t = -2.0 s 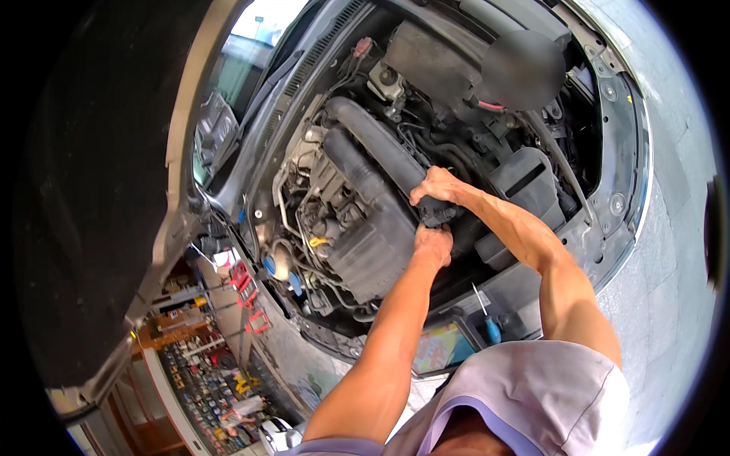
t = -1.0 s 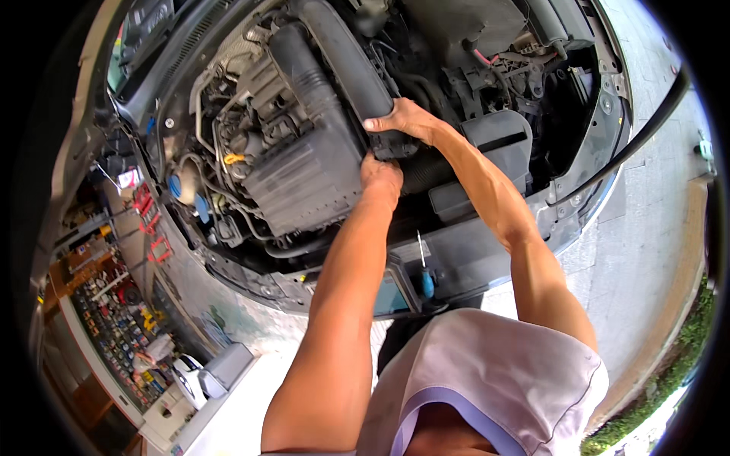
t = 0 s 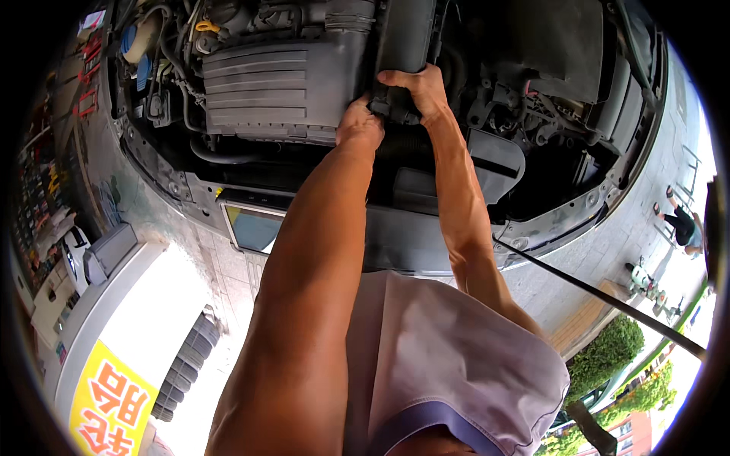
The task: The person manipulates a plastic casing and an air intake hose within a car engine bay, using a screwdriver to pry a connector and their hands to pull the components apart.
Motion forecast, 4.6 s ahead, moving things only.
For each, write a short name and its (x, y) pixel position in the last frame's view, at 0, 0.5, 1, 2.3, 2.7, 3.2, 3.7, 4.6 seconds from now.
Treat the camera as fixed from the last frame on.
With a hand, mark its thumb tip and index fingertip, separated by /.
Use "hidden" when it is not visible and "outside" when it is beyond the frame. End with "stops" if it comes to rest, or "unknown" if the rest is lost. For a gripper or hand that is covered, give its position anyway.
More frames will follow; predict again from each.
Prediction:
left hand: (344, 112)/(349, 94) (345, 118)/(358, 100) (387, 127)/(378, 113) (350, 128)/(356, 111) (359, 134)/(369, 107) (344, 135)/(357, 107) (341, 128)/(348, 110) (375, 185)/(364, 164)
right hand: (380, 74)/(386, 69) (381, 76)/(383, 67) (378, 75)/(384, 69) (379, 69)/(380, 68) (403, 93)/(433, 80) (405, 246)/(417, 231) (452, 173)/(464, 161) (449, 148)/(459, 131)

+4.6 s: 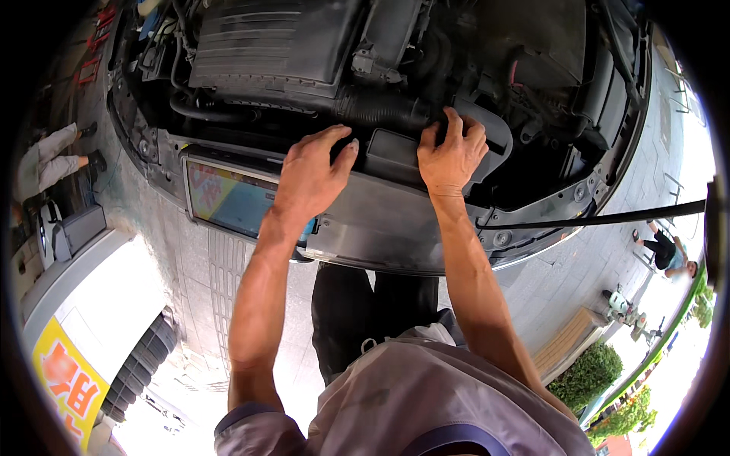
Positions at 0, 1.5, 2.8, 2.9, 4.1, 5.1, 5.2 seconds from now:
blue-handled screwdriver: hidden (323, 196) (410, 135) (404, 135) (409, 128) (425, 136) (398, 120)
left hand: (351, 146)/(342, 127) (320, 204)/(316, 195) (325, 131)/(322, 124) (323, 130)/(320, 122) (331, 119)/(332, 123) (351, 115)/(357, 112) (320, 103)/(326, 99)
right hand: (434, 127)/(446, 109) (447, 127)/(453, 116) (399, 139)/(415, 125) (397, 139)/(412, 125) (406, 137)/(422, 127) (421, 145)/(436, 136) (395, 129)/(412, 120)

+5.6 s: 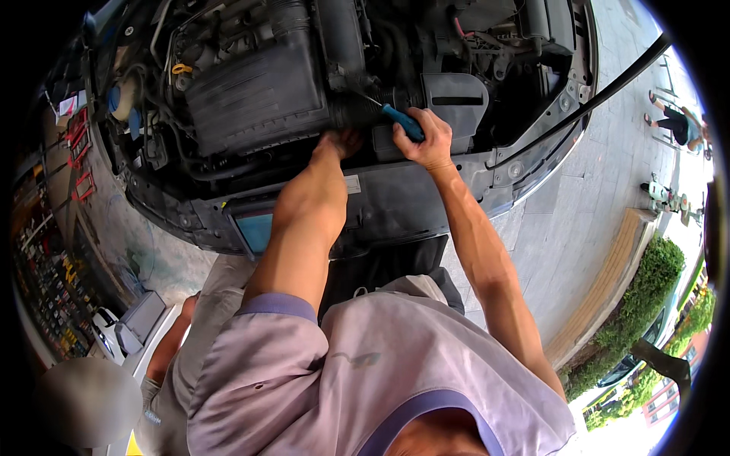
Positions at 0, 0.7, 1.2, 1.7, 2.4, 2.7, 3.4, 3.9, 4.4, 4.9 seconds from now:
blue-handled screwdriver: (396, 116) (410, 111) (392, 113) (362, 111) (356, 111) (353, 115) (368, 116) (363, 116) (365, 114) (361, 101)
left hand: (337, 127)/(347, 120) (377, 130)/(374, 134) (378, 141)/(372, 140) (379, 146)/(375, 148) (389, 150)/(373, 146) (393, 148)/(379, 145) (382, 152)/(380, 153) (377, 159)/(378, 160) (380, 160)/(379, 162) (378, 158)/(375, 155)
right hand: (400, 123)/(408, 112) (408, 119)/(417, 105) (394, 123)/(398, 105) (359, 120)/(366, 101) (353, 122)/(361, 107) (353, 129)/(360, 115) (374, 124)/(382, 119) (375, 135)/(368, 109) (378, 142)/(373, 109) (375, 131)/(375, 117)

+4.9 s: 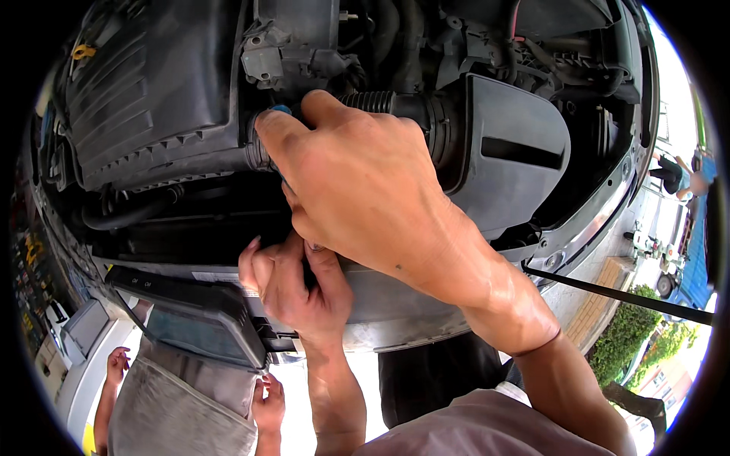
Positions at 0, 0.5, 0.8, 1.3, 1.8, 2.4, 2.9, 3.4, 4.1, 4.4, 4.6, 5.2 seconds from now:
blue-handled screwdriver: (279, 114) (287, 133) (291, 140) (297, 132) (277, 135) (256, 143) (257, 144) (285, 148) stops
left hand: (309, 239)/(305, 231) (328, 196)/(263, 148) (339, 168)/(283, 118) (339, 150)/(294, 119) (287, 140)/(257, 130) (271, 131)/(237, 130) (274, 142)/(245, 142) (299, 143)/(268, 144) (297, 145)/(263, 144) (296, 147)/(261, 147) (299, 148)/(263, 148) (295, 144)/(265, 143)
right hand: (305, 186)/(308, 153) (310, 160)/(301, 112) (302, 151)/(291, 111) (315, 156)/(294, 94) (452, 311)/(446, 300) (573, 202)/(577, 185) (572, 199)/(573, 187) (383, 65)/(373, 69) (352, 79)/(351, 83) (348, 76)/(346, 78) (347, 75)/(345, 77) (337, 85)/(347, 74)

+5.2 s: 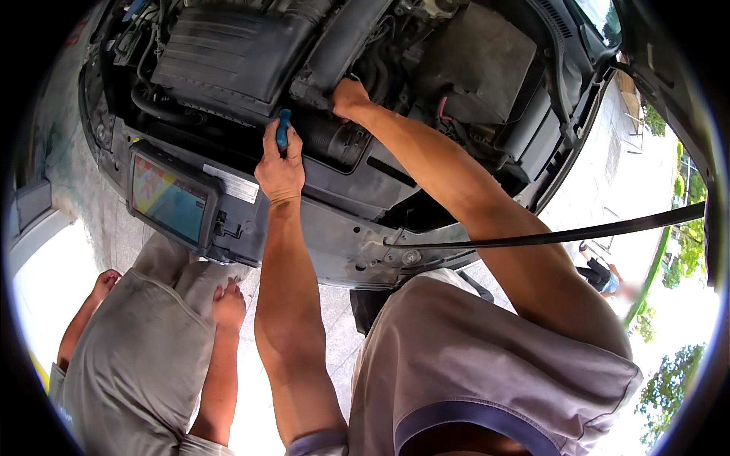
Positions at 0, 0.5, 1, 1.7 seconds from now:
right hand: (325, 105)/(334, 101) (330, 107)/(331, 103) (334, 88)/(313, 61) (338, 86)/(309, 68)

